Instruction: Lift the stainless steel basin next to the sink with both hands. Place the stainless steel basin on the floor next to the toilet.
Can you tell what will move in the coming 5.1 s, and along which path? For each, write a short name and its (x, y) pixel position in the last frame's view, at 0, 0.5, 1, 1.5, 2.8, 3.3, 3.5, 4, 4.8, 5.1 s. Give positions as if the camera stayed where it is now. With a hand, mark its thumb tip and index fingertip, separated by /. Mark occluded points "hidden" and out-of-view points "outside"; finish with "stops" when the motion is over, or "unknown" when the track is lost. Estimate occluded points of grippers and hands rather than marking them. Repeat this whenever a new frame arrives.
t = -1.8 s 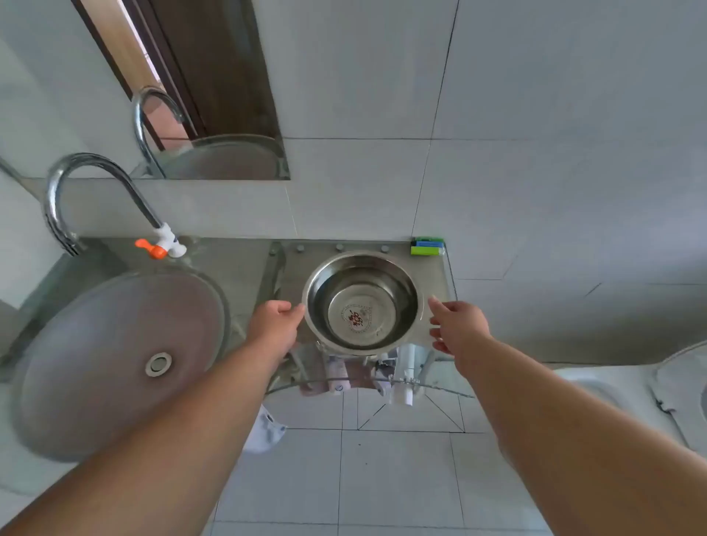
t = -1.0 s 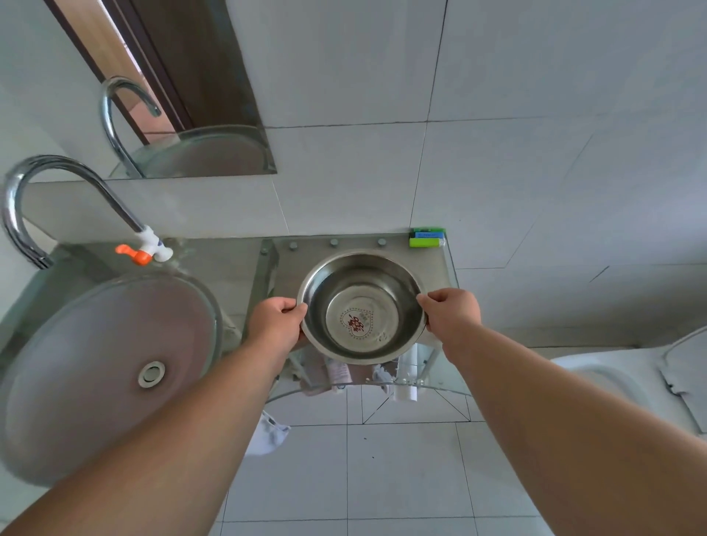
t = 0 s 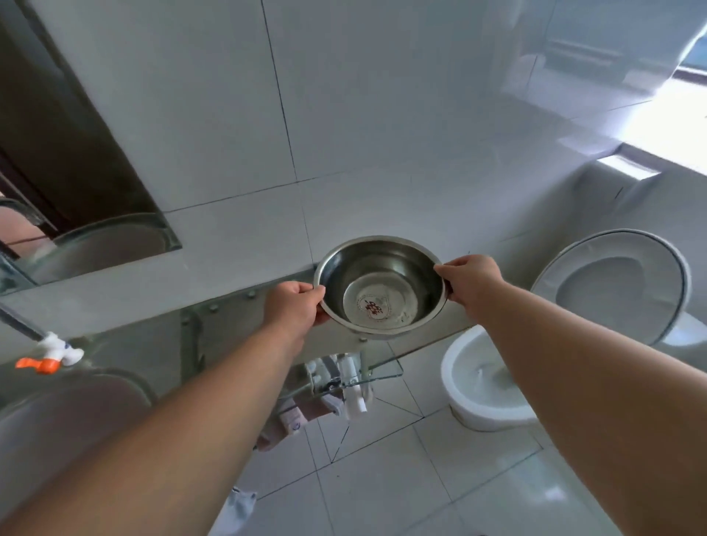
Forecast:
stainless steel basin: (381, 285) (443, 261) (469, 285) (459, 346) (400, 427) (390, 415) stops
left hand: (320, 288)/(319, 295) (389, 281)/(391, 287) (425, 311)/(428, 310) (419, 373)/(420, 373) (367, 439)/(369, 439) (362, 425)/(363, 425) stops
right hand: (436, 269)/(441, 276) (483, 236)/(486, 244) (497, 260)/(500, 266) (488, 319)/(488, 326) (427, 414)/(427, 417) (413, 402)/(413, 405) (410, 402)/(410, 405) stops

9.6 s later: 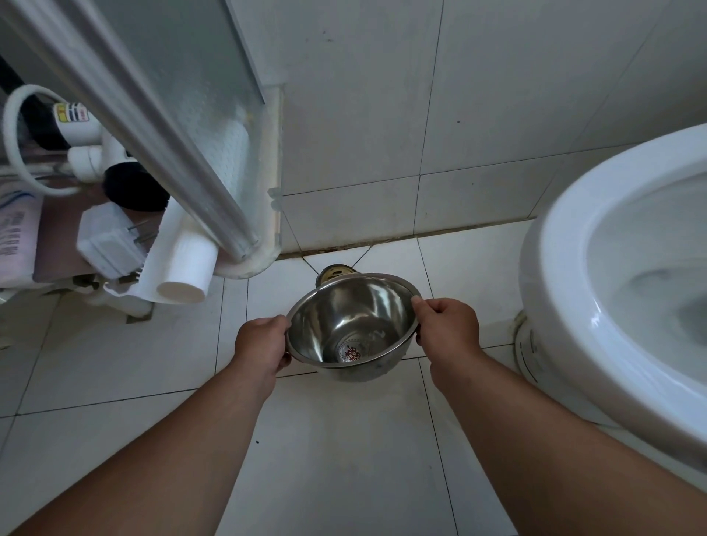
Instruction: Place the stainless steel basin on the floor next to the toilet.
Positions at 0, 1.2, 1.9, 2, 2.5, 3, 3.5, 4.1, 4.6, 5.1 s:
stainless steel basin: (353, 326) (346, 325) (344, 322) (342, 321) (340, 317) (338, 317) (337, 315) (338, 312) (337, 301) (341, 286)
left hand: (286, 330)/(292, 333) (282, 312)/(286, 319) (275, 307)/(284, 320) (272, 308)/(284, 317) (269, 302)/(286, 315) (247, 292)/(289, 312) (242, 290)/(288, 308) (246, 291)/(282, 300) (274, 295)/(284, 298) (277, 275)/(285, 289)
right hand: (419, 299)/(413, 323) (412, 293)/(405, 311) (411, 289)/(404, 312) (411, 288)/(403, 312) (408, 282)/(399, 302) (412, 276)/(400, 305) (411, 274)/(393, 302) (406, 290)/(392, 297) (402, 271)/(397, 278) (404, 260)/(399, 268)

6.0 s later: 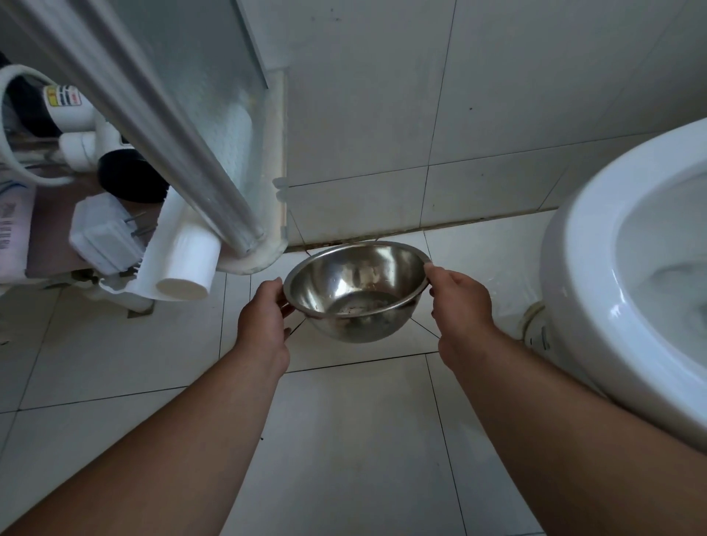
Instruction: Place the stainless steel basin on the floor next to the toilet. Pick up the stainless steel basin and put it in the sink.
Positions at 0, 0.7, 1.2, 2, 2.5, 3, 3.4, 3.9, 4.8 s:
stainless steel basin: (358, 291) (373, 305) (385, 353) hidden hidden hidden hidden hidden hidden
left hand: (283, 285)/(294, 286) (310, 306)/(317, 306) (291, 361)/(299, 348) unknown
right hand: (431, 265)/(429, 288) (444, 301)/(434, 310) (501, 345)/(494, 354) unknown

